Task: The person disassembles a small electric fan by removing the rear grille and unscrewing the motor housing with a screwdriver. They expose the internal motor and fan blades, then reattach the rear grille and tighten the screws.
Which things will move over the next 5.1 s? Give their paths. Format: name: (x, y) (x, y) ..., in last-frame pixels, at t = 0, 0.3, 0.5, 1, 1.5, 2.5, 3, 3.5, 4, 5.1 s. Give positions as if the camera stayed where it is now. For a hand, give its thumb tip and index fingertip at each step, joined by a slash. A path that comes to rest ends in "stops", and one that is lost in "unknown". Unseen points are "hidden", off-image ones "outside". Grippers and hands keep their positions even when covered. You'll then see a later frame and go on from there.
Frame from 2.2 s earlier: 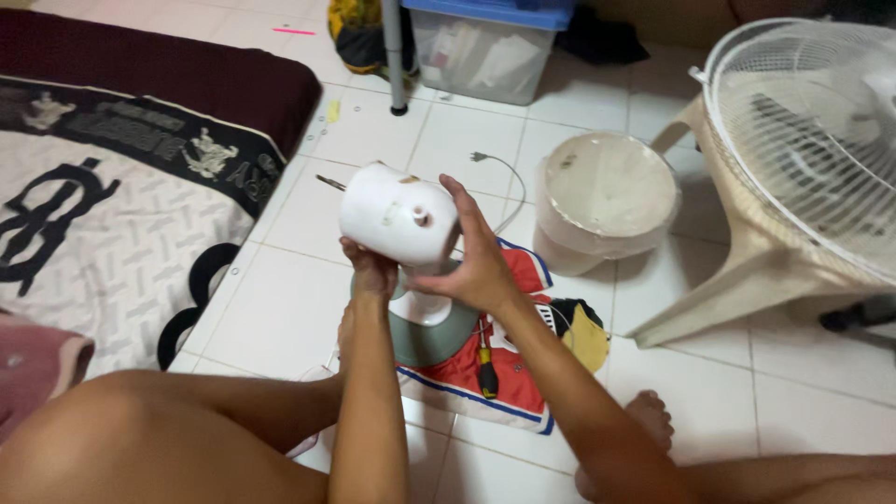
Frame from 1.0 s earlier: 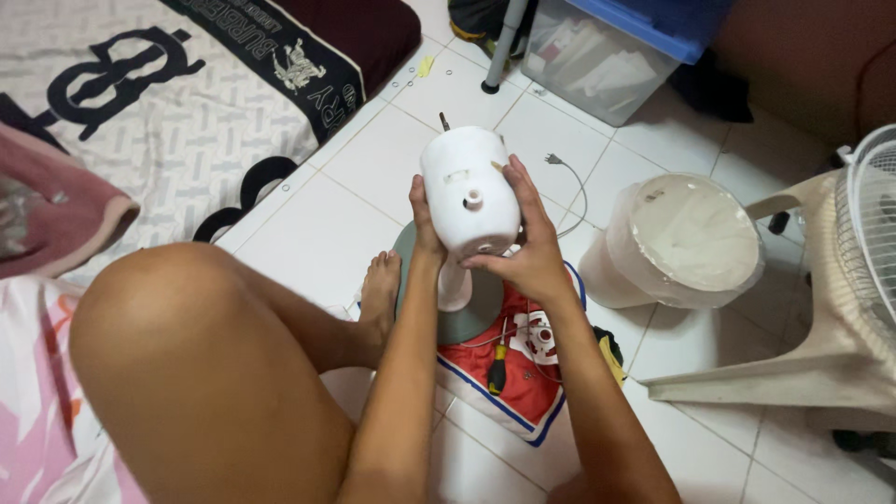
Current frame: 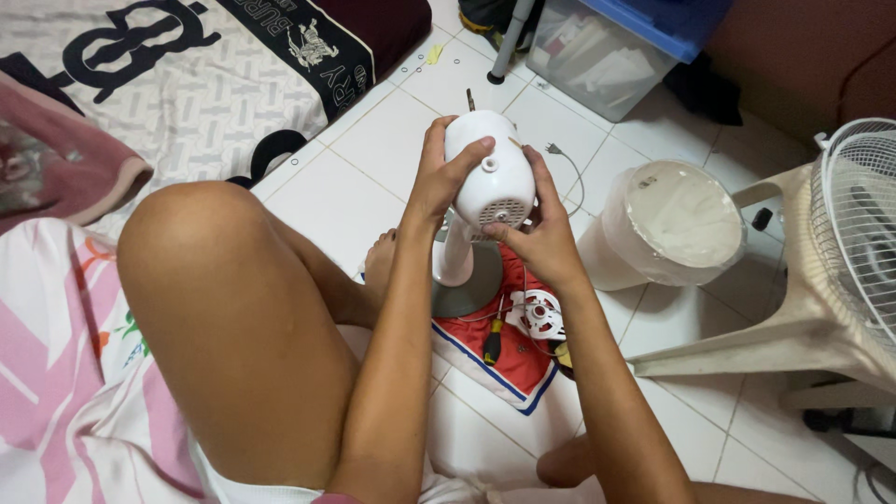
small white fan with gray-green base: (480, 207) (481, 205) (480, 204) (479, 204) (487, 212) (535, 325) (527, 340) (513, 329) (535, 271) (564, 258)
left hand: (485, 142)/(465, 119) (488, 146)/(460, 119) (490, 142)/(459, 121) (478, 132)/(461, 119) (496, 159)/(481, 122) (614, 431)/(605, 380) (572, 478)/(588, 437) (467, 345)/(534, 326) (529, 295)/(547, 291) (567, 292)/(592, 287)
right hand: (484, 232)/(528, 147) (488, 227)/(532, 142) (490, 224)/(531, 140) (495, 226)/(537, 159) (468, 249)/(544, 203) (602, 408)/(575, 374) (602, 445)/(572, 418) (548, 456)/(580, 413) (603, 411)/(580, 391) (628, 421)/(596, 398)

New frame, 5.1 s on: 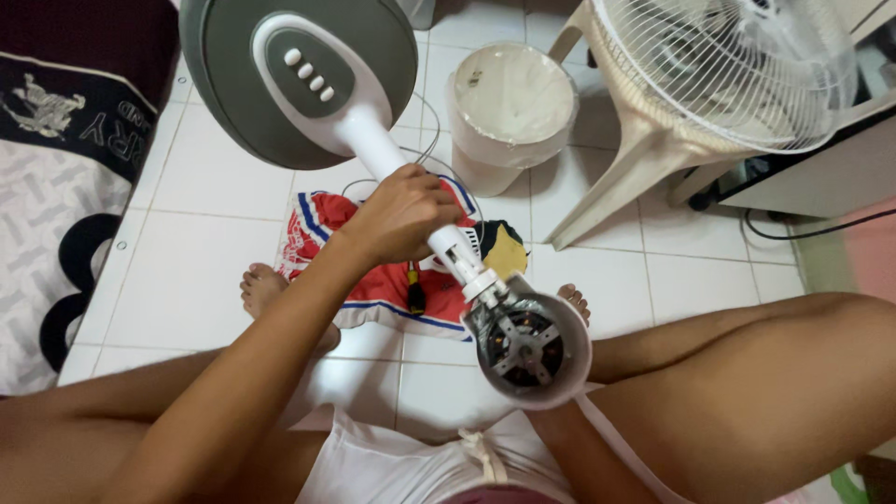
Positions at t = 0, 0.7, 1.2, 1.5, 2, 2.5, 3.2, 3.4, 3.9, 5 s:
small white fan with gray-green base: (420, 207) (411, 208) (417, 200) (440, 195) (422, 201) (419, 195) (348, 182) (336, 179) (317, 165) (330, 175)
left hand: (432, 242)/(450, 226) (421, 241)/(441, 226) (434, 224)/(444, 214) (450, 216)/(455, 215) (429, 222)/(446, 216) (411, 228)/(416, 205) (360, 231)/(355, 191) (363, 232)/(353, 182) (344, 172)/(322, 150) (342, 184)/(276, 96)
right hand: (551, 317)/(517, 313) (547, 312)/(512, 314) (541, 312)/(507, 319) (541, 301)/(506, 308) (544, 305)/(508, 316) (553, 226)/(510, 257) (362, 185)/(381, 116) (357, 188)/(345, 96) (324, 160)/(324, 70) (355, 184)/(333, 87)

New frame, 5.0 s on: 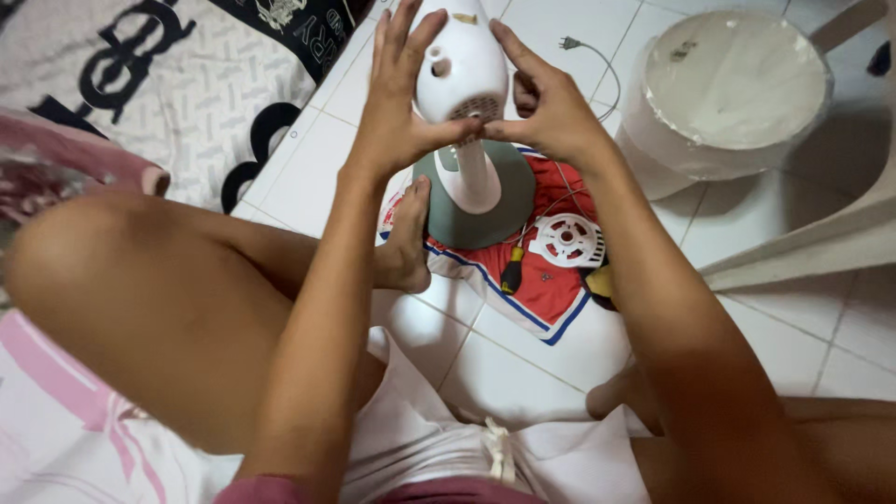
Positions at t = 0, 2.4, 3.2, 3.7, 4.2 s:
small white fan with gray-green base: (466, 119) (446, 100) (456, 105) stops
right hand: (488, 137)/(504, 24) (428, 111)/(440, 111) stops

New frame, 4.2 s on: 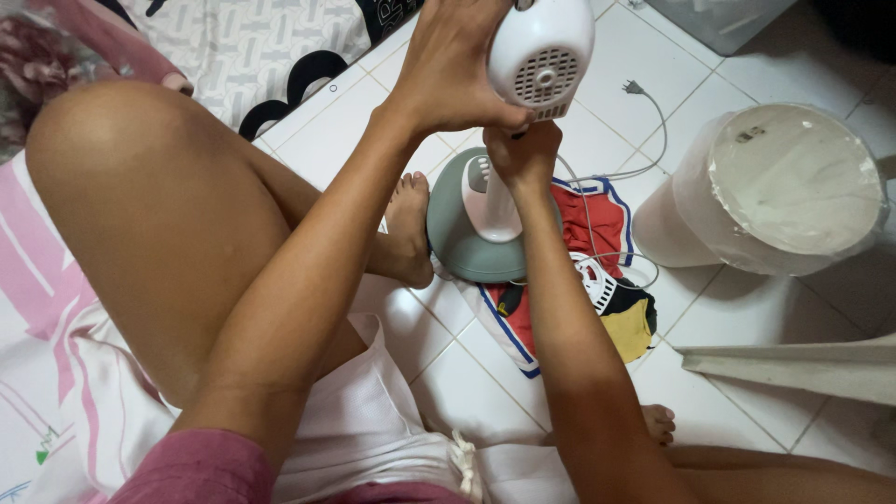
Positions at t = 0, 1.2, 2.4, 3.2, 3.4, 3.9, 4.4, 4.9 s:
small white fan with gray-green base: (524, 120) (524, 128) (527, 139) (531, 145) (532, 144) stops
small metal screw: hidden hidden hidden hidden (578, 170) (553, 154) stops
left hand: (517, 119)/(521, 6) (509, 162)/(555, 25) (518, 174)/(564, 49) (523, 176)/(564, 53) (522, 173)/(562, 52) (531, 177)/(565, 49) (522, 171)/(565, 49) (522, 171)/(565, 51)
right hand: (495, 119)/(502, 117) (491, 140)/(498, 124) (614, 201)/(624, 192) (612, 193)/(610, 193) (592, 173)/(585, 174) (552, 162)/(554, 149) stops

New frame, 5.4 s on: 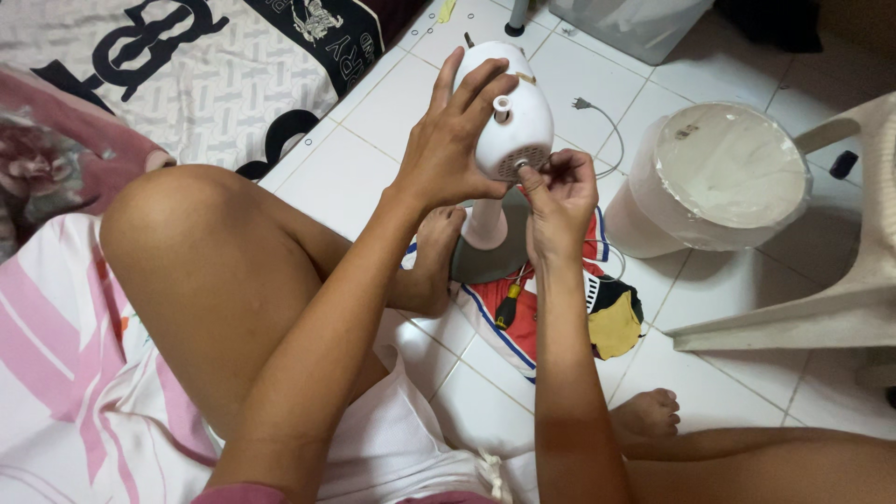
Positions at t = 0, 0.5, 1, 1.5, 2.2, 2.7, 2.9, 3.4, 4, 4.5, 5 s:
black and yellow screwdriver: (510, 301) (510, 301) (510, 301) (510, 298) (511, 295) (528, 297) (564, 282) (567, 262) (566, 256) (566, 254) (551, 261)
right hand: (522, 170)/(551, 161) (519, 171)/(551, 156) (523, 172)/(538, 160) (526, 164)/(480, 169) (494, 309)/(517, 303) (525, 311)/(531, 310) (548, 303)/(568, 285) (557, 287)/(579, 258) (561, 281)/(584, 255) (587, 270)/(602, 269) (581, 270)/(546, 281)

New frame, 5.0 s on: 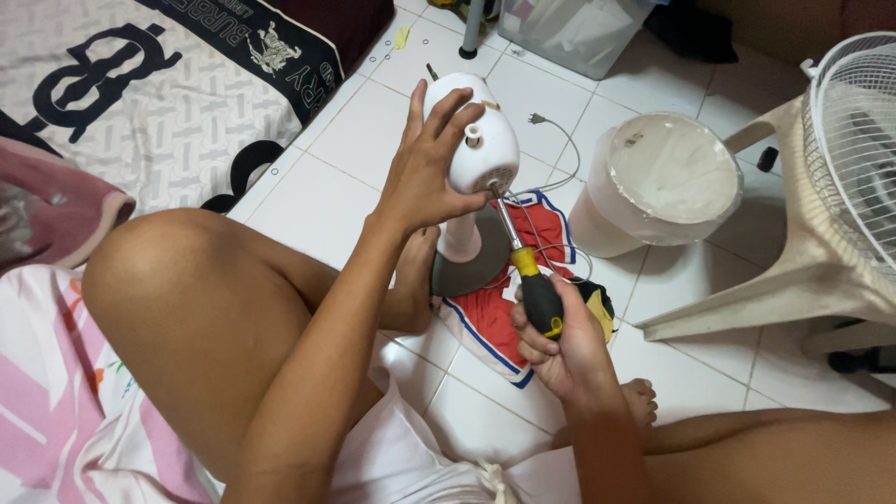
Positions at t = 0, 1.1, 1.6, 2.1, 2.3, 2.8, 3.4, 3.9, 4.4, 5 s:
black and yellow screwdriver: (528, 270) (520, 273) (528, 269) (510, 270) (516, 267) (521, 264) (525, 261) (527, 257) stops
left hand: (479, 199)/(480, 111) (483, 207)/(483, 113) (480, 222)/(471, 219) (504, 222)/(522, 225) (502, 215)/(518, 215) (485, 196)/(496, 190) (490, 200)/(506, 197) (497, 202)/(516, 198) (458, 91)/(466, 73) (472, 108)/(489, 95)
right hand: (555, 276)/(524, 289) (540, 274)/(518, 288) (544, 269)/(527, 281) (516, 290)/(528, 275) (528, 294)/(525, 276) (543, 293)/(545, 278) (541, 291)/(553, 282) (566, 274)/(538, 289) (530, 283)/(563, 260) (545, 274)/(543, 273)

